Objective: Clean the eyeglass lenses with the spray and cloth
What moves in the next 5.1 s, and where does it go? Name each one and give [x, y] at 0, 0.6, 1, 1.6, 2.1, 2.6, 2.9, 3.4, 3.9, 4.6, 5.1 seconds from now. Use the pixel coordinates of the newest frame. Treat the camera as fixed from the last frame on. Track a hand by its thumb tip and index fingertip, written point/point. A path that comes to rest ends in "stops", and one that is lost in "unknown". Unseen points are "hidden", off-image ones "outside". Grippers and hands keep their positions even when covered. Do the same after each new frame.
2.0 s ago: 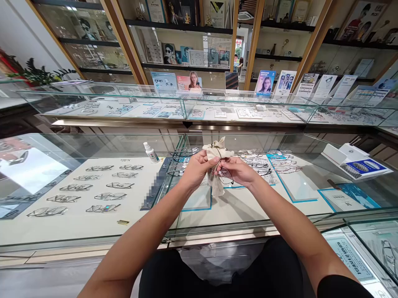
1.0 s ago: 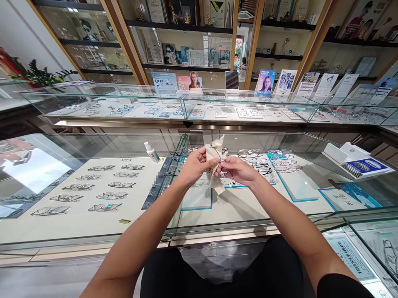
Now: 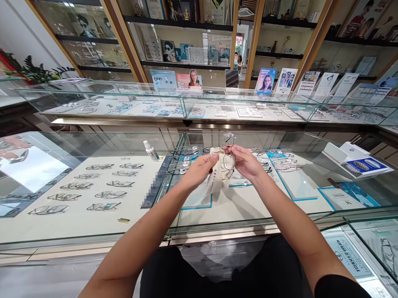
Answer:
left hand: [221, 154]/[218, 168] [233, 166]/[229, 164] [222, 154]/[229, 156] [230, 163]/[231, 162] [223, 155]/[226, 160] [226, 157]/[227, 163] [228, 171]/[228, 168] [227, 158]/[224, 167] [232, 171]/[230, 166] [228, 159]/[229, 161] [230, 162]/[227, 166]
right hand: [230, 149]/[230, 152] [224, 153]/[225, 156] [225, 153]/[225, 156] [226, 152]/[227, 154] [223, 154]/[224, 158] [223, 154]/[225, 157] [225, 153]/[227, 156] [224, 155]/[226, 158] [228, 151]/[230, 155] [226, 153]/[229, 157] [234, 146]/[234, 151]

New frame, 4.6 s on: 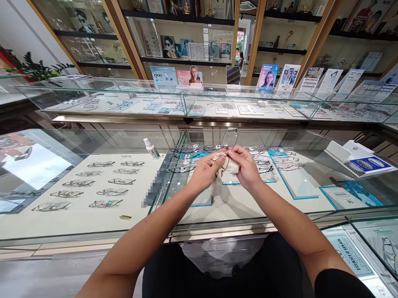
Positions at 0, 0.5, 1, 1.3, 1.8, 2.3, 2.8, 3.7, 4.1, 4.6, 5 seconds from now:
beige cleaning cloth: [225, 166] [226, 164] [214, 162] [214, 164] [211, 165] [215, 159] [210, 161] [209, 161] [212, 162] [187, 157] [133, 175]
thin dark-framed angular eyeglasses: [229, 149] [234, 149] [224, 162] [224, 161] [222, 161] [224, 161] [222, 164] [221, 163] [222, 164] [223, 155] [228, 149]
left hand: [229, 157]/[231, 159] [231, 160]/[228, 164] [212, 145]/[220, 152] [222, 155]/[222, 153] [217, 148]/[215, 155] [226, 159]/[220, 156] [215, 148]/[211, 155] [217, 148]/[215, 158] [222, 151]/[219, 158] [181, 129]/[182, 139] [129, 139]/[125, 146]
right hand: [228, 151]/[230, 156] [235, 145]/[236, 149] [224, 157]/[225, 161] [223, 159]/[224, 164] [219, 163]/[221, 169] [221, 161]/[224, 167] [222, 163]/[224, 169] [221, 163]/[225, 169] [221, 163]/[223, 169] [230, 155]/[232, 160] [236, 148]/[236, 154]

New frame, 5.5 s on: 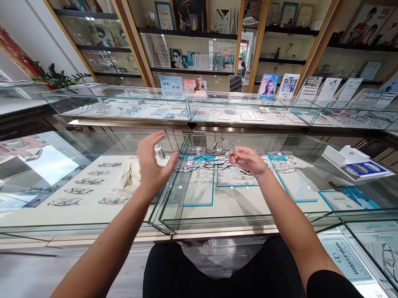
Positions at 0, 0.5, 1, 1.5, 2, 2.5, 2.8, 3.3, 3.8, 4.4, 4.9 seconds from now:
thin dark-framed angular eyeglasses: [226, 153] [223, 159] [224, 154] [224, 100] [224, 101] [226, 98] [227, 97] [226, 95] stops
left hand: [178, 154]/[166, 136] [225, 170]/[222, 150] [230, 162]/[224, 144] [221, 113]/[202, 89] [219, 111]/[205, 91] [218, 110]/[203, 86] [220, 108]/[199, 90] [220, 106]/[197, 91] [218, 104]/[195, 89] stops
right hand: [236, 154]/[237, 159] [233, 164]/[234, 168] [240, 143]/[239, 154] [246, 119]/[251, 92] [243, 113]/[249, 97] [246, 111]/[250, 93] [246, 108]/[251, 90] stops

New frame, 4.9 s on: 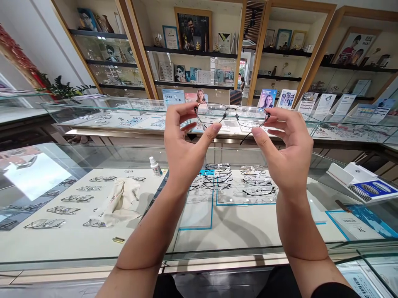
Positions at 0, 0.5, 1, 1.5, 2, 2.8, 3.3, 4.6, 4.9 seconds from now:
left hand: [224, 127]/[199, 108] [224, 126]/[199, 108] [224, 126]/[200, 110] [224, 128]/[197, 103] [222, 129]/[192, 102] [220, 129]/[187, 105] [221, 131]/[188, 106] [223, 132]/[194, 102] [223, 133]/[195, 101]
right hand: [257, 130]/[262, 112] [256, 129]/[260, 112] [255, 130]/[260, 114] [255, 129]/[261, 111] [251, 130]/[256, 109] [268, 119]/[258, 115] [266, 118]/[260, 116] [260, 120]/[256, 113] [258, 121]/[255, 116]

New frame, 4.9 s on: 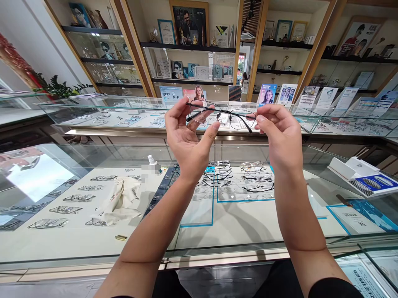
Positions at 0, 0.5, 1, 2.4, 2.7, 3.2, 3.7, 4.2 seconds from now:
thin dark-framed angular eyeglasses: [223, 115] [232, 129] [234, 124] [242, 200] [241, 204] [239, 205] [239, 206] [235, 207]
thin black-framed rounded eyeglasses: [258, 188] [258, 188] [258, 188] [258, 188] [258, 188] [258, 188] [258, 184] [248, 175]
left hand: [220, 129]/[190, 96] [235, 142]/[219, 101] [231, 132]/[224, 130] [235, 198]/[233, 201] [234, 203]/[232, 206] [233, 204]/[231, 206] [235, 207]/[232, 207] [235, 173]/[233, 180]
right hand: [256, 116]/[254, 111] [238, 132]/[238, 134] [238, 127]/[237, 130] [270, 149]/[269, 152] [263, 172]/[263, 174] [267, 187]/[264, 187] [266, 185]/[260, 185] [253, 173]/[254, 175]

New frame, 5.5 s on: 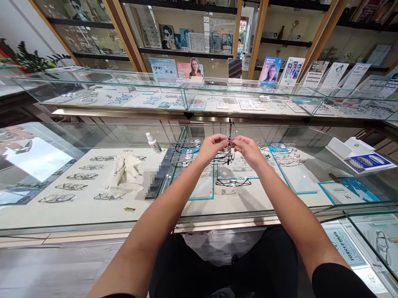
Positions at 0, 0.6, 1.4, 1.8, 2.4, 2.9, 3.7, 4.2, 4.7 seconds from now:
thin black-framed rounded eyeglasses: [230, 142] [229, 143] [227, 144] [227, 146] [229, 140] [250, 131] [257, 129] [254, 131] [240, 137]
small white spray bottle: [153, 143] [153, 143] [153, 143] [153, 143] [153, 143] [153, 143] [152, 143] [152, 142] [202, 139]
left hand: [233, 141]/[228, 142] [231, 140]/[225, 142] [215, 131]/[215, 133] [215, 129]/[210, 135] [223, 141]/[226, 138] [227, 142]/[225, 142] [162, 134]/[145, 124] [161, 144]/[155, 140] [205, 134]/[206, 140]
right hand: [232, 141]/[233, 144] [232, 142]/[232, 144] [232, 144]/[234, 145] [230, 147]/[234, 149] [235, 140]/[238, 142] [249, 131]/[248, 131] [260, 126]/[259, 128] [257, 129]/[256, 132] [239, 139]/[240, 142]

